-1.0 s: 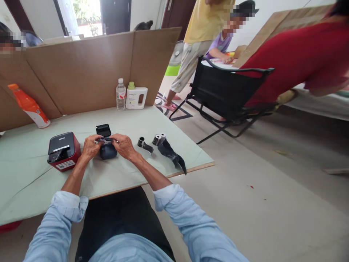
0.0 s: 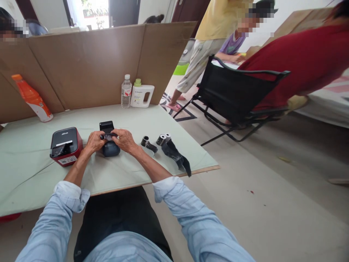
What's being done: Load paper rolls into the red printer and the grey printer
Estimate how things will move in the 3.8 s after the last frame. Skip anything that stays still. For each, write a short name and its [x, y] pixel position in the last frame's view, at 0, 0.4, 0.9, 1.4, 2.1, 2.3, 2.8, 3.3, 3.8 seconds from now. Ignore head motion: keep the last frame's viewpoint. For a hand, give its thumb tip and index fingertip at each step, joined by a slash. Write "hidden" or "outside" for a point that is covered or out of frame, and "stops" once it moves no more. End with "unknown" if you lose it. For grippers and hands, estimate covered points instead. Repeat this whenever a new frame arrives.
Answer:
grey portable printer: [110, 145] [110, 145] [108, 142] [108, 144] [110, 145] [110, 144] [110, 143] [117, 130] [132, 126]
left hand: [106, 140]/[107, 139] [105, 140]/[108, 139] [101, 132]/[101, 123] [105, 150]/[106, 139] [108, 157]/[105, 138] [108, 157]/[106, 138] [109, 156]/[107, 131] [117, 142]/[112, 121] [130, 137]/[128, 115]
right hand: [112, 136]/[109, 135] [110, 138]/[108, 139] [111, 148]/[107, 148] [110, 149]/[108, 145] [111, 155]/[113, 138] [111, 155]/[114, 137] [109, 153]/[114, 135] [110, 153]/[114, 154] [112, 152]/[114, 154]

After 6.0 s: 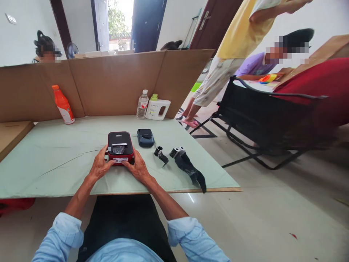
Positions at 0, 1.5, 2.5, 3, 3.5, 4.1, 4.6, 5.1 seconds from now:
red and black printer: [120, 148] [121, 146] [128, 141] stops
thin paper roll with long black tail: hidden [118, 148] [116, 134] [154, 120] [204, 146] [186, 152] [180, 151] [180, 149]
left hand: [115, 160]/[111, 145] [110, 156]/[112, 145] [118, 142]/[117, 138] [144, 128]/[146, 126] [188, 137]/[196, 140] [173, 148]/[190, 145] [166, 145]/[180, 145] [170, 142]/[182, 142]
right hand: [123, 160]/[128, 146] [122, 160]/[128, 144] [116, 128]/[116, 132] [179, 115]/[176, 117] [219, 162]/[213, 162] [198, 165]/[191, 163] [192, 168]/[185, 167] [202, 168]/[200, 161]

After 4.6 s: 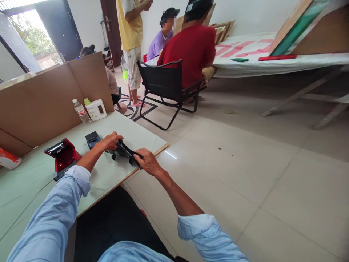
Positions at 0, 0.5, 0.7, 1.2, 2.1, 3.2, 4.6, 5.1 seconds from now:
paper roll with dark printed tail: hidden hidden [110, 145] [84, 168] [68, 165] stops
left hand: [113, 146]/[123, 140] [110, 144]/[119, 138] [103, 146]/[111, 145] [75, 167]/[84, 166] [70, 170]/[70, 166] [65, 173]/[68, 173] [67, 172]/[69, 170] [71, 171]/[75, 167]
right hand: [135, 155]/[131, 156] [136, 153]/[135, 147] [132, 151]/[130, 147] [82, 171]/[79, 164] [68, 162]/[73, 163] [67, 158]/[65, 161] stops

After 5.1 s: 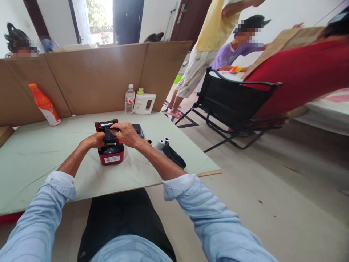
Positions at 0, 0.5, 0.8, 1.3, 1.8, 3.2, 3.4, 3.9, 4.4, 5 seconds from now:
paper roll with dark printed tail: [110, 138] [108, 131] [107, 119] [115, 131] [113, 137] [115, 135] [114, 137] [114, 139] [113, 140] [110, 146]
left hand: [106, 146]/[109, 143] [104, 137]/[108, 136] [101, 123]/[104, 124] [109, 140]/[111, 143] [108, 147]/[109, 146] [109, 142]/[114, 143] [109, 145]/[113, 145] [107, 145]/[107, 145] [106, 144]/[108, 144] [98, 133]/[96, 120]
right hand: [111, 131]/[107, 132] [110, 122]/[107, 126] [113, 109]/[111, 113] [120, 120]/[119, 123] [116, 126]/[114, 130] [119, 125]/[118, 129] [117, 127]/[115, 130] [116, 131]/[114, 133] [116, 133]/[113, 135] [116, 152]/[110, 152]

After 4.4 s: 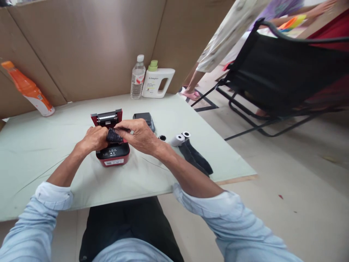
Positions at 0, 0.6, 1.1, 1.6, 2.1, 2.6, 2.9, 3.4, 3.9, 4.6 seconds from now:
red and black printer: [112, 148] [112, 148] [109, 149] [109, 147] [110, 145] [110, 144] [111, 145] [71, 142] stops
paper roll with dark printed tail: [113, 138] [109, 149] [108, 154] [108, 155] [111, 156] [111, 156] [111, 154] [69, 151] stops
left hand: [104, 141]/[107, 140] [93, 128]/[90, 111] [98, 151]/[98, 133] [100, 160]/[101, 140] [104, 159]/[101, 142] [104, 158]/[99, 139] [105, 160]/[99, 140] [73, 156]/[60, 139] [94, 151]/[98, 136] [141, 133]/[138, 113]
right hand: [115, 131]/[112, 133] [117, 156]/[109, 155] [116, 164]/[107, 162] [115, 165]/[107, 162] [122, 156]/[119, 138] [117, 158]/[122, 135] [117, 160]/[121, 138] [80, 157]/[84, 133] [108, 157]/[106, 149] [128, 150]/[125, 147]

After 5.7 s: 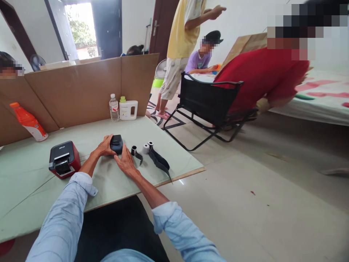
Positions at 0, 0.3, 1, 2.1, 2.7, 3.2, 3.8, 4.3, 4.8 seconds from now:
grey portable printer: [116, 144] [110, 147] [102, 155] stops
left hand: [116, 155]/[114, 134] [110, 158]/[105, 136] [99, 166]/[90, 147] [98, 162]/[97, 154] [95, 154]/[97, 147] stops
right hand: [115, 156]/[121, 143] [111, 158]/[115, 144] [106, 165]/[107, 152] stops

